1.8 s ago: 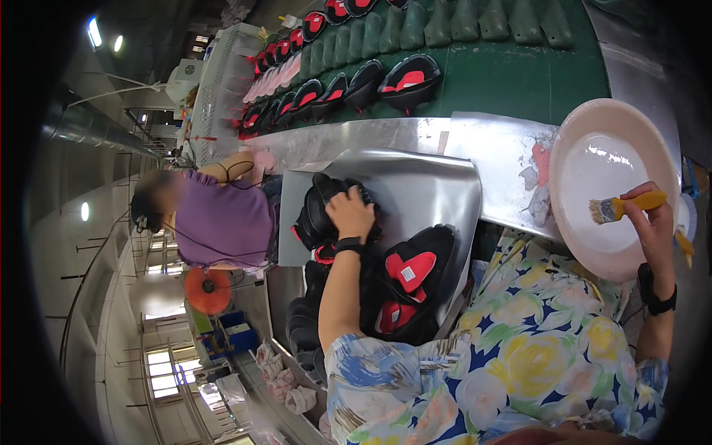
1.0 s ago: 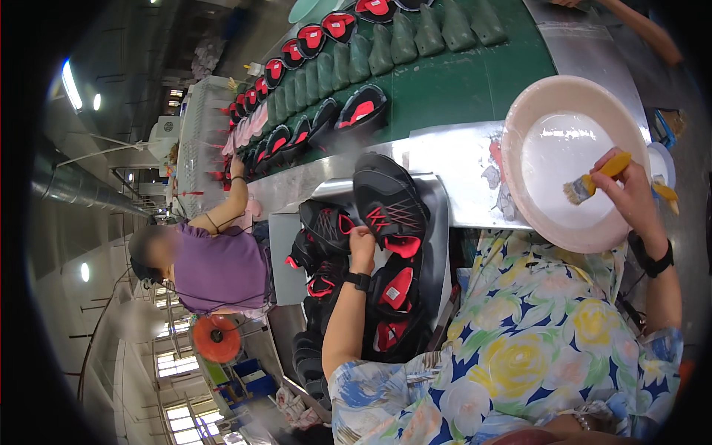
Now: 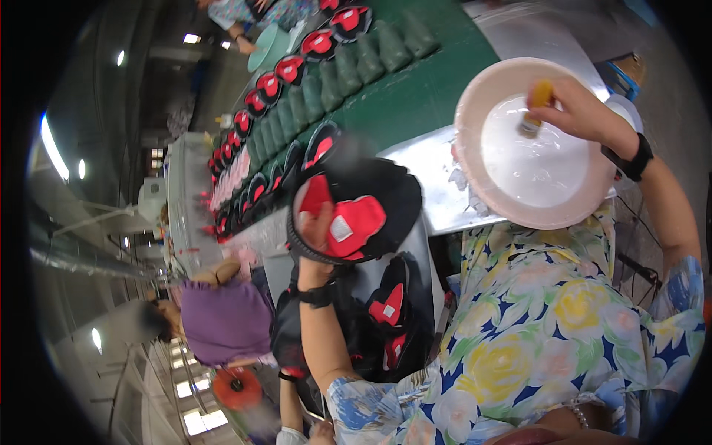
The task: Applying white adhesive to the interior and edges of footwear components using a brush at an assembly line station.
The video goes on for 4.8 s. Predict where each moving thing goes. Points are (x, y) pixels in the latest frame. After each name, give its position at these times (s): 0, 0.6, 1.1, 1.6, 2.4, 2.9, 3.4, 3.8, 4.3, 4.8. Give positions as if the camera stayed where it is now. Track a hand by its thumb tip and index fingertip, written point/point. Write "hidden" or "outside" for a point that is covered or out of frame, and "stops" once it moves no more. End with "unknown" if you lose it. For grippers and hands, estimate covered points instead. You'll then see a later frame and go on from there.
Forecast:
yellow-handled glue brush: (536, 108) (520, 86) (502, 121) (538, 110) (505, 122) (523, 133) (514, 141) (555, 138) (560, 135) (503, 166)
black shoe upper with red lining: (356, 211) (453, 138) (488, 122) (461, 176) (480, 198) (474, 180) (423, 147) (330, 143) stops
left hand: (327, 202)/(333, 197) (386, 140)/(385, 126) (419, 143)/(390, 120) (422, 181)/(426, 157) (445, 175)/(448, 155) (418, 156)/(428, 153) (369, 149)/(380, 139) (331, 155)/(325, 148) (320, 178)/(318, 171) (354, 227)/(360, 207)
right hand: (536, 116)/(539, 108) (511, 91)/(526, 85) (494, 121)/(502, 128) (527, 125)/(526, 110) (509, 141)/(516, 126) (521, 149)/(527, 135) (510, 157)/(514, 145) (561, 137)/(563, 131) (560, 130)/(563, 127) (505, 175)/(509, 167)

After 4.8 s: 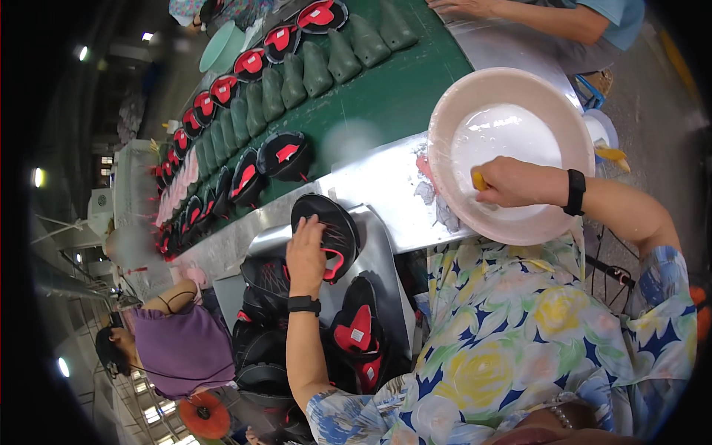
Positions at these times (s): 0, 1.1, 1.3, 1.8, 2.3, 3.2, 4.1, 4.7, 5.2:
yellow-handled glue brush: (479, 181) (511, 102) (506, 122) (539, 114) (509, 134) (552, 121) (524, 147) (536, 145) (513, 126)
black shoe upper with red lining: (326, 236) (469, 133) (524, 127) (449, 160) (502, 221) (496, 161) (578, 143) (458, 228) (402, 172)
left hand: (314, 246)/(320, 224) (388, 139)/(388, 127) (415, 138)/(413, 109) (391, 174)/(391, 148) (431, 186)/(437, 167) (388, 188)/(366, 159) (433, 227)/(400, 208) (378, 202)/(391, 180) (339, 175)/(355, 159)
right hand: (481, 191)/(486, 182) (510, 94)/(513, 99) (501, 117)/(504, 123) (536, 123)/(534, 112) (503, 154)/(508, 139) (540, 135)/(546, 123) (517, 167)/(524, 150) (533, 165)/(536, 143) (513, 134)/(520, 131)

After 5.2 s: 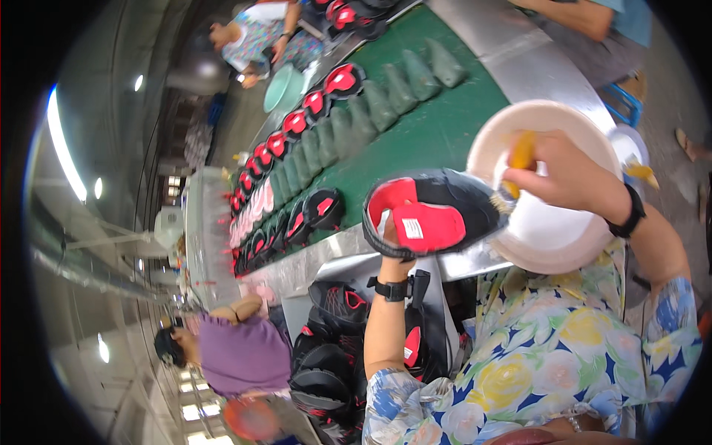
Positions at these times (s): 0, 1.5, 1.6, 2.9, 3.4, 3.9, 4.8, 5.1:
yellow-handled glue brush: (515, 169) (516, 196) (516, 201) (536, 122) (526, 160) (550, 156) (540, 181) (546, 184)
black shoe upper with red lining: (432, 214) (359, 200) stops
black shoe upper with red lining: (337, 304) (354, 269) (363, 267) (495, 202) (559, 194) (508, 217) (522, 230) (521, 229)
left hand: (389, 214)/(403, 199) (334, 287)/(335, 260) (342, 279)/(341, 250) (411, 200)/(414, 170) (447, 196)/(409, 168) (415, 201)/(436, 193) (430, 210)/(454, 200) (409, 216)/(431, 200)
right hand: (513, 178)/(523, 172) (519, 208)/(523, 200) (518, 218)/(520, 209) (526, 126)/(539, 118) (519, 161)/(526, 165) (548, 163)/(548, 148) (535, 199)/(538, 184) (542, 205)/(545, 191)

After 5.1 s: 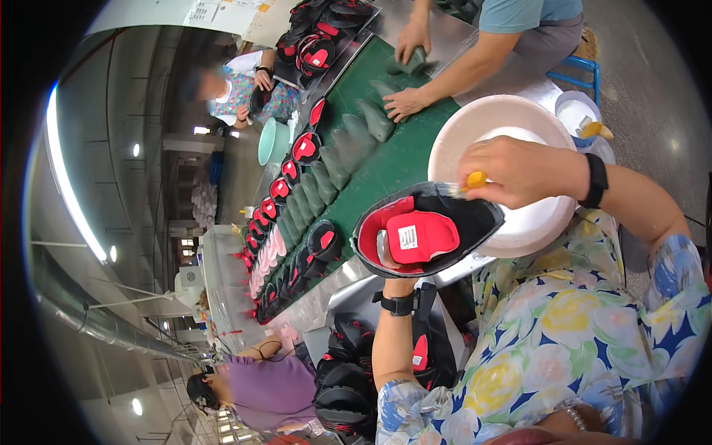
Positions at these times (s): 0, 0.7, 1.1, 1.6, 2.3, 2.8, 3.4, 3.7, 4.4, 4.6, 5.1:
yellow-handled glue brush: (469, 182) (477, 163) (516, 166) (525, 157) (514, 194) (469, 190) (475, 128) (454, 130) (455, 158) (458, 169) (469, 141)
black shoe upper with red lining: (426, 229) (345, 229) (324, 234) stops
black shoe upper with red lining: (352, 336) (352, 336) (352, 336) (344, 315) (394, 276) (384, 270) (393, 227) (405, 203) (426, 195) (419, 194) (425, 223)
left hand: (381, 240)/(397, 222) (369, 235)/(357, 226) (347, 246)/(327, 238) (368, 323)/(349, 328) (408, 290)/(396, 286) (381, 273)/(379, 259) (360, 238)/(359, 222) (368, 213)/(380, 197) (411, 220)/(393, 200) (409, 211)/(396, 193) (385, 212)/(374, 199)
right hand: (472, 202)/(469, 189) (481, 162)/(482, 157) (519, 156)/(517, 151) (523, 154)/(520, 149) (513, 200)/(514, 191) (467, 202)/(472, 189) (473, 136)/(473, 125) (448, 143)/(456, 129) (445, 162)/(464, 156) (449, 176)/(466, 170) (465, 152)/(465, 139)

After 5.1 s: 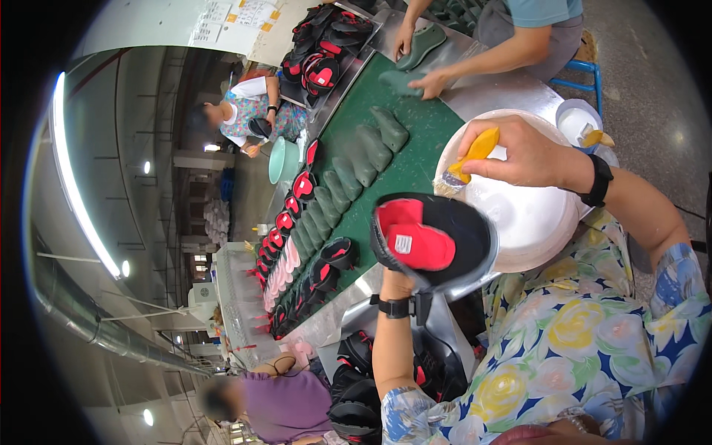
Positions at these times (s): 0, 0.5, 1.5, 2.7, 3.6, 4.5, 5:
yellow-handled glue brush: (471, 158) (455, 188) (447, 194) (464, 198) (521, 163) (507, 198) (525, 183)
black shoe upper with red lining: (433, 239) (456, 259) (435, 267) (393, 235) (331, 260) stops
black shoe upper with red lining: hidden hidden hidden hidden (347, 355) (351, 308) (396, 305)
left hand: (393, 229)/(383, 217) (416, 247)/(407, 232) (387, 251)/(384, 236) (378, 245)/(379, 240) (337, 307)/(317, 307) (353, 339)/(353, 315) (402, 330)/(401, 306)
right hand: (466, 169)/(467, 156) (455, 206)/(454, 196) (453, 210)/(450, 196) (456, 194)/(471, 192) (515, 145)/(524, 149) (504, 184)/(509, 183) (519, 171)/(524, 169)

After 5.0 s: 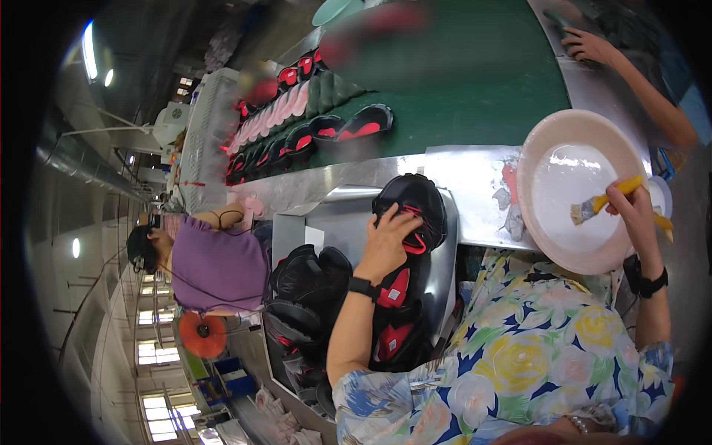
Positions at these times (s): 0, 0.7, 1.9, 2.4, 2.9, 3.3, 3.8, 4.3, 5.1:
yellow-handled glue brush: (606, 199) (570, 192) (589, 135) (586, 155) (581, 168) (569, 149) (580, 142) (585, 160) (598, 189)
black shoe upper with red lining: (409, 214) (346, 182) (498, 136) (504, 127) (482, 206) (487, 196) (495, 204) (477, 181) (394, 126)
left hand: (394, 242)/(410, 218) (300, 217)/(295, 200) (455, 139)/(448, 117) (472, 139)/(461, 115) (476, 190)/(474, 164) (472, 190)/(470, 167) (458, 173)/(457, 156) (450, 165)/(449, 154) (382, 132)/(380, 128)
right hand: (612, 188)/(612, 189) (563, 205)/(566, 197) (584, 127)/(586, 132) (583, 143)/(582, 161) (577, 188)/(581, 175) (563, 162)/(567, 154) (575, 152)/(579, 145) (579, 166)/(587, 158) (601, 187)/(605, 184)

